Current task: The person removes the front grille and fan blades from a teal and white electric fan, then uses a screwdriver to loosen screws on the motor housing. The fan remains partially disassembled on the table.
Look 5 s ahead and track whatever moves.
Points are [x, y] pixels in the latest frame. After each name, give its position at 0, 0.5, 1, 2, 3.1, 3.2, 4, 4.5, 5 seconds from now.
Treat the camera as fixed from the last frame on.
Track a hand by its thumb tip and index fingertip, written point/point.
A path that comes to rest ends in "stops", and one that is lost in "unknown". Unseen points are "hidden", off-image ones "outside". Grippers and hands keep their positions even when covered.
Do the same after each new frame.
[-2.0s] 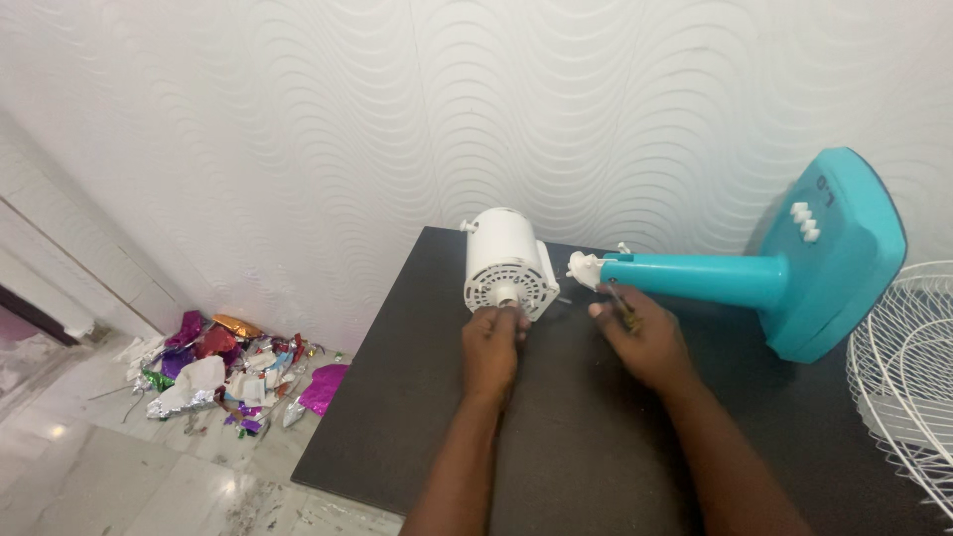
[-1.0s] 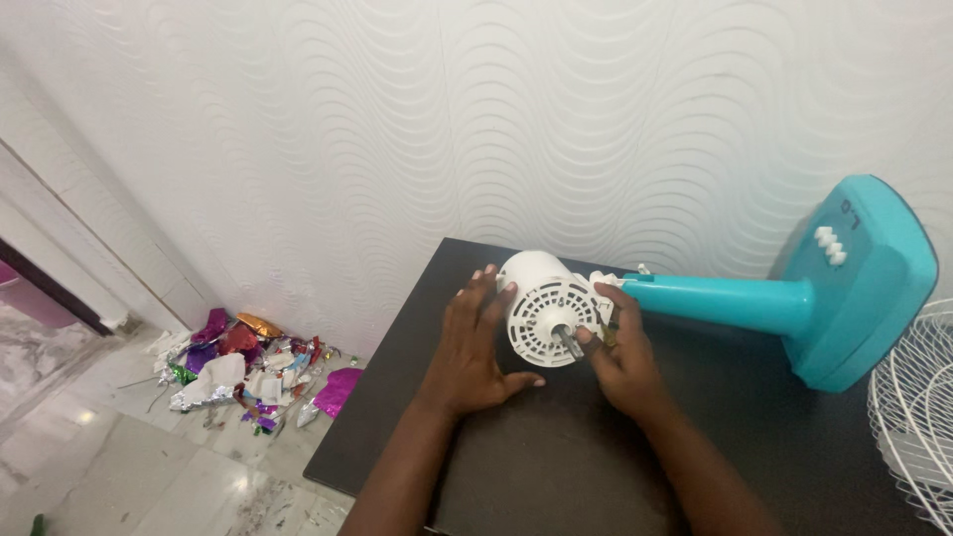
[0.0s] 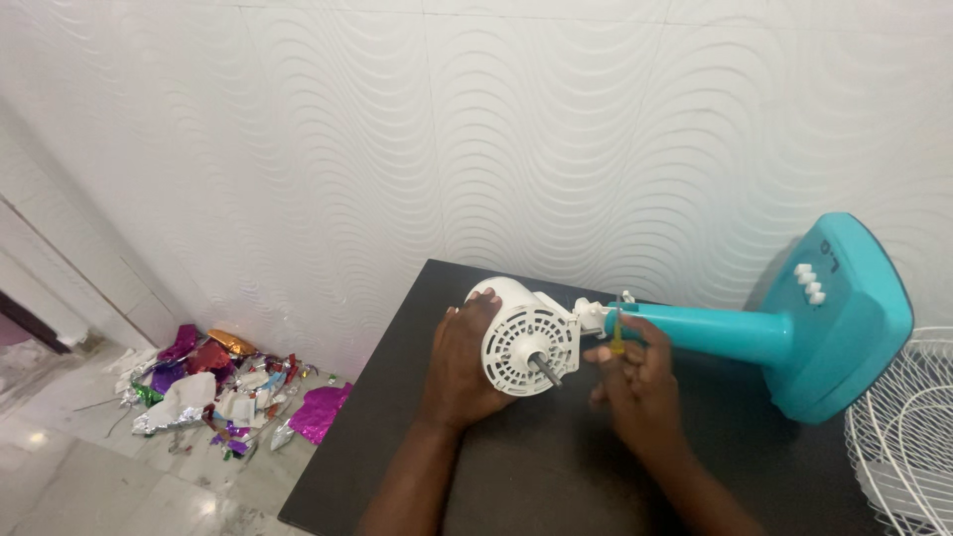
yellow screwdriver: [618, 335] [597, 396] [596, 406] [598, 419] [599, 422] [599, 421] [596, 402] [599, 407] [587, 395]
right hand: [605, 352]/[626, 316] [587, 400]/[592, 363] [566, 402]/[568, 378] [561, 401]/[579, 398] [567, 424]/[561, 396] [565, 419]/[559, 396] [571, 404]/[583, 396] [569, 408]/[562, 386] [567, 401]/[583, 388]

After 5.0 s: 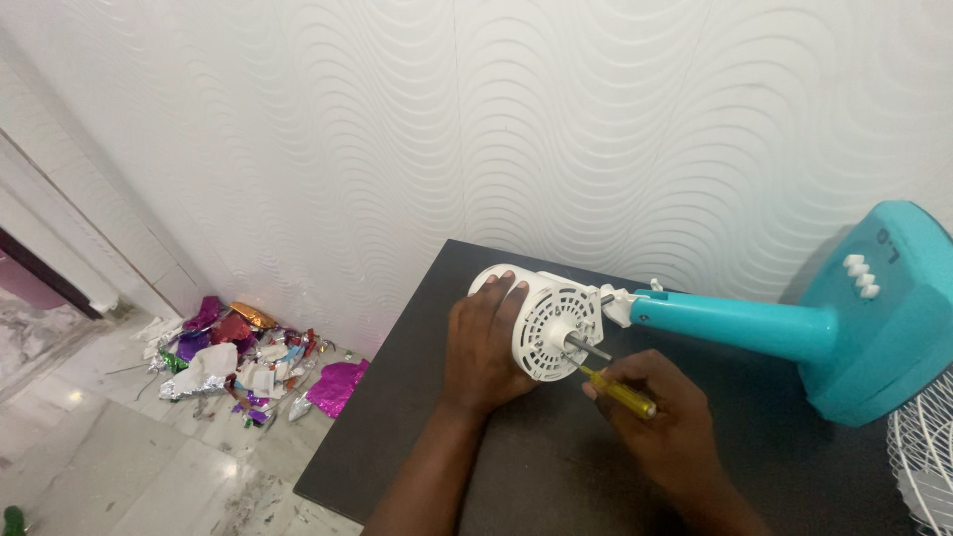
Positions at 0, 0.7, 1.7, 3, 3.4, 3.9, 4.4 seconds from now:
yellow screwdriver: [612, 387] [616, 385] [630, 384] [621, 397] [657, 405] [604, 398] [607, 388]
left hand: [568, 360]/[521, 286] [566, 361]/[516, 286] [565, 355]/[523, 288] [565, 356]/[522, 286] [565, 356]/[526, 288] [576, 370]/[539, 299] [574, 366]/[540, 298]
right hand: [591, 392]/[608, 379] [596, 391]/[611, 380] [611, 372]/[615, 379] [597, 398]/[590, 381] [613, 372]/[622, 398] [574, 387]/[586, 376] [576, 378]/[585, 367]

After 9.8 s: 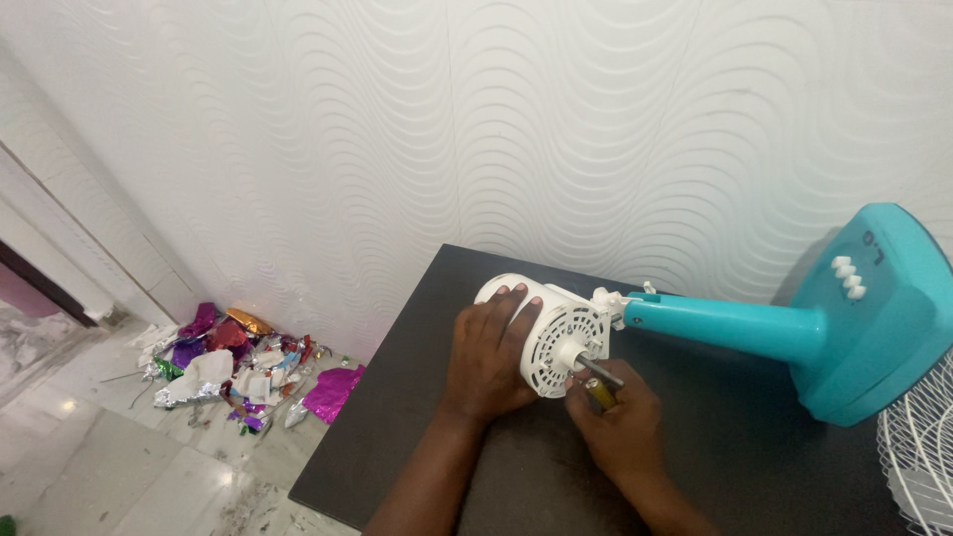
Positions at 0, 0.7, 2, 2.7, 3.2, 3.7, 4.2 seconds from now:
yellow screwdriver: [599, 393] [595, 396] [607, 390] [606, 388] [611, 402] [614, 400] [656, 386]
left hand: [566, 371]/[534, 302] [567, 367]/[532, 301] [567, 374]/[537, 301] [567, 367]/[537, 300] [553, 382]/[549, 309] [548, 395]/[556, 316] [560, 412]/[545, 320]
right hand: [571, 384]/[581, 379] [569, 382]/[583, 379] [575, 385]/[585, 379] [577, 387]/[587, 373] [592, 418]/[601, 408] [599, 410]/[610, 405] [655, 396]/[645, 382]

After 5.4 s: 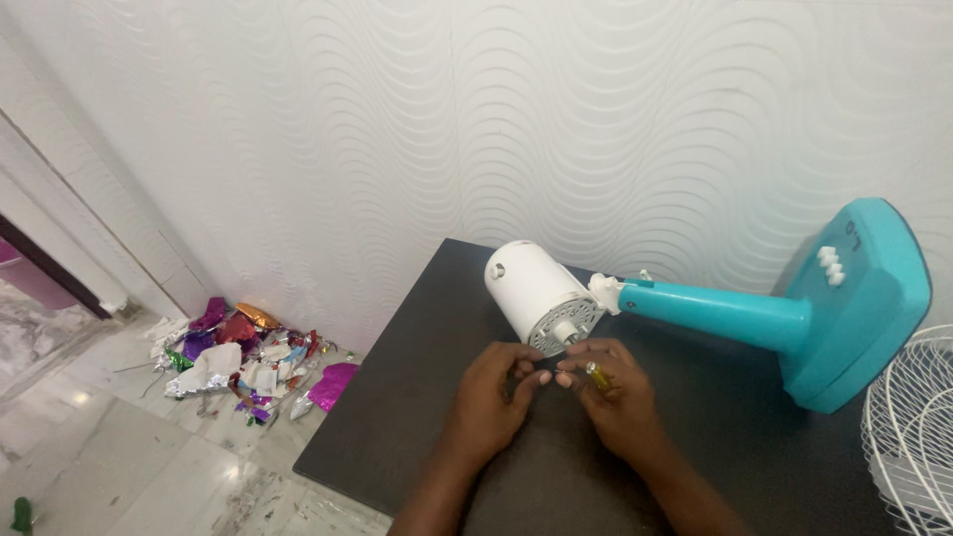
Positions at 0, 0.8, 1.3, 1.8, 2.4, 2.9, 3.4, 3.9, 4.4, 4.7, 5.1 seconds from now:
yellow screwdriver: [599, 377] [584, 389] [583, 387] [585, 387] [607, 370] [612, 372] [603, 372] [590, 387] [631, 364] [609, 361] [609, 358]
small silver screw: hidden [500, 384] hidden hidden [417, 400] stops
left hand: [543, 379]/[536, 359] [492, 394]/[487, 387] [417, 400]/[403, 403] [419, 394]/[401, 399] [507, 393]/[499, 374] [543, 313]/[505, 305] [554, 322]/[502, 290] [534, 339]/[493, 315] [525, 341]/[490, 299] [521, 338]/[496, 325] [525, 340]/[499, 326]
right hand: [564, 382]/[564, 365] [550, 390]/[552, 368] [553, 382]/[555, 366] [559, 380]/[558, 365] [581, 360]/[586, 346] [585, 357]/[590, 376] [580, 359]/[592, 386] [559, 378]/[572, 377] [628, 341]/[620, 351] [592, 356]/[606, 347] [596, 354]/[610, 345]

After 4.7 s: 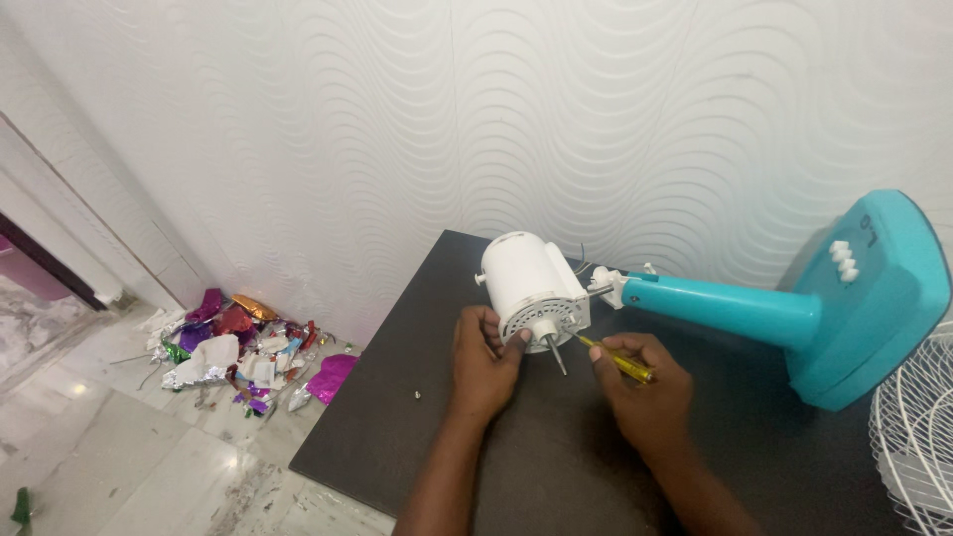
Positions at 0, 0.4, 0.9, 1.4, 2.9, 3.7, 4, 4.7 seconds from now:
yellow screwdriver: [614, 357] [614, 354] [608, 353] [606, 356] [600, 351] [594, 340] [603, 350] [598, 343]
left hand: [524, 333]/[499, 318] [528, 334]/[501, 319] [527, 338]/[498, 322] [531, 341]/[485, 296] [534, 339]/[498, 303] [535, 341]/[488, 290] stops
right hand: [597, 352]/[611, 342] [601, 350]/[615, 341] [596, 352]/[608, 346] [595, 353]/[602, 359] [597, 354]/[604, 348] [597, 359]/[595, 344] [601, 349]/[603, 333] [608, 342]/[614, 322]

